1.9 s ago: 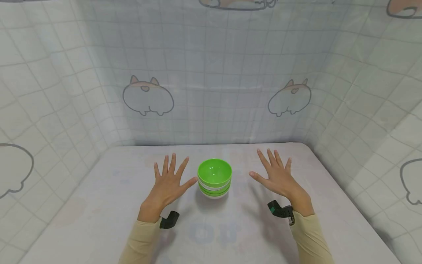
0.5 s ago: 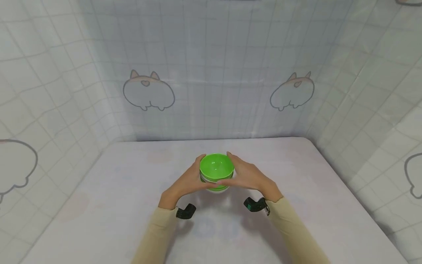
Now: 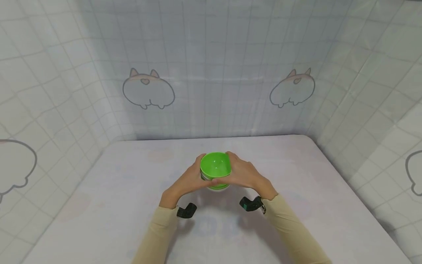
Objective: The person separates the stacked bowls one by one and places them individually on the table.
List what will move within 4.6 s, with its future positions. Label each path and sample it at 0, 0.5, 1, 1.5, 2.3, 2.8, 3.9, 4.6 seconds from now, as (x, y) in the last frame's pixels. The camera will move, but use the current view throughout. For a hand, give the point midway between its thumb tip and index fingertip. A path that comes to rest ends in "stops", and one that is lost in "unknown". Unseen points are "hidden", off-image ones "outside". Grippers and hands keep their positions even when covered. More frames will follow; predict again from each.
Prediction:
green plastic bowl: (216, 166) (217, 167) (218, 166) (224, 162) (234, 156) (242, 153) (256, 158) (255, 165)
right hand: (212, 170) (212, 171) (213, 169) (221, 163) (232, 157) (239, 155) (253, 160) (254, 167)

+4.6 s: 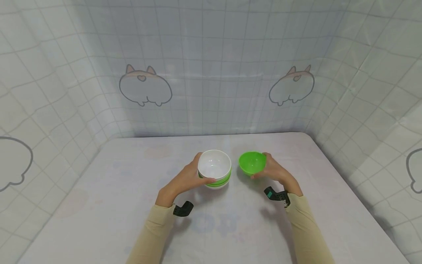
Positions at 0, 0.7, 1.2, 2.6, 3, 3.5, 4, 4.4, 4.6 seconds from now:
right hand: (252, 166) (254, 168) (256, 164) (211, 164) (209, 164) (209, 165) (211, 165) (212, 163) (214, 162)

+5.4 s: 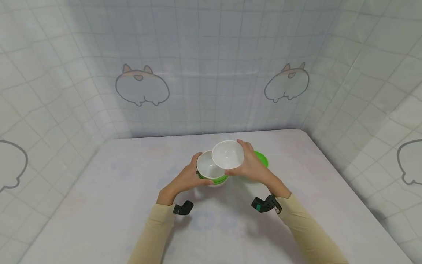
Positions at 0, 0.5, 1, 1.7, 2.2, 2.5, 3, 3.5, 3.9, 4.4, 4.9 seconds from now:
white plastic bowl: (228, 155) (239, 154) (251, 153) (263, 152) (275, 152) (279, 152) (282, 154) (280, 157) (281, 159) (281, 160) hidden
right hand: (225, 156) (237, 156) (249, 154) (265, 154) (277, 155) (281, 155) (283, 156) (282, 159) stops

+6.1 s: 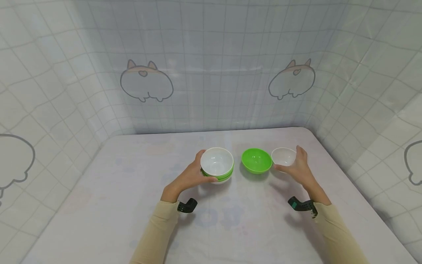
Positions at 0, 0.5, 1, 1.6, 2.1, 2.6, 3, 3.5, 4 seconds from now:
right hand: (283, 156) (261, 152) (236, 150) (215, 160) (213, 162) (211, 161) (211, 161) (212, 160) (215, 158)

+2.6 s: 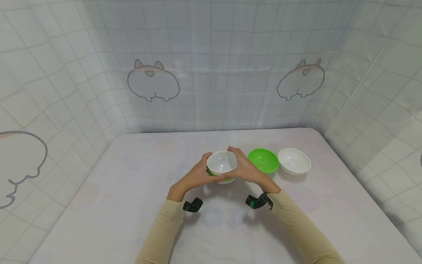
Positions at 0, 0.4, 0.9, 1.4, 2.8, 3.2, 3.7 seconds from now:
white plastic bowl: (222, 163) (223, 163) (223, 160) (226, 158) (265, 175) (269, 183) (270, 189)
right hand: (218, 162) (217, 162) (219, 161) (222, 159) (262, 179) (266, 186) (265, 193)

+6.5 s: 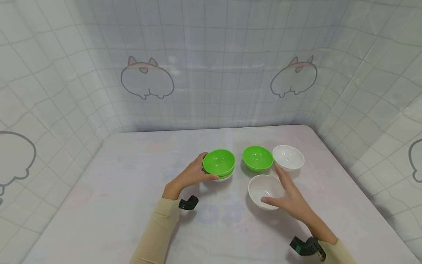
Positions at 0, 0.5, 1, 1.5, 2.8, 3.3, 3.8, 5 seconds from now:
green plastic bowl: (219, 162) (219, 162) (219, 162) (219, 164) (218, 163) (220, 160) (227, 157) (269, 160)
right hand: (263, 182) (242, 171) (227, 164) (219, 164) (214, 167) (216, 165) (225, 160) (265, 165)

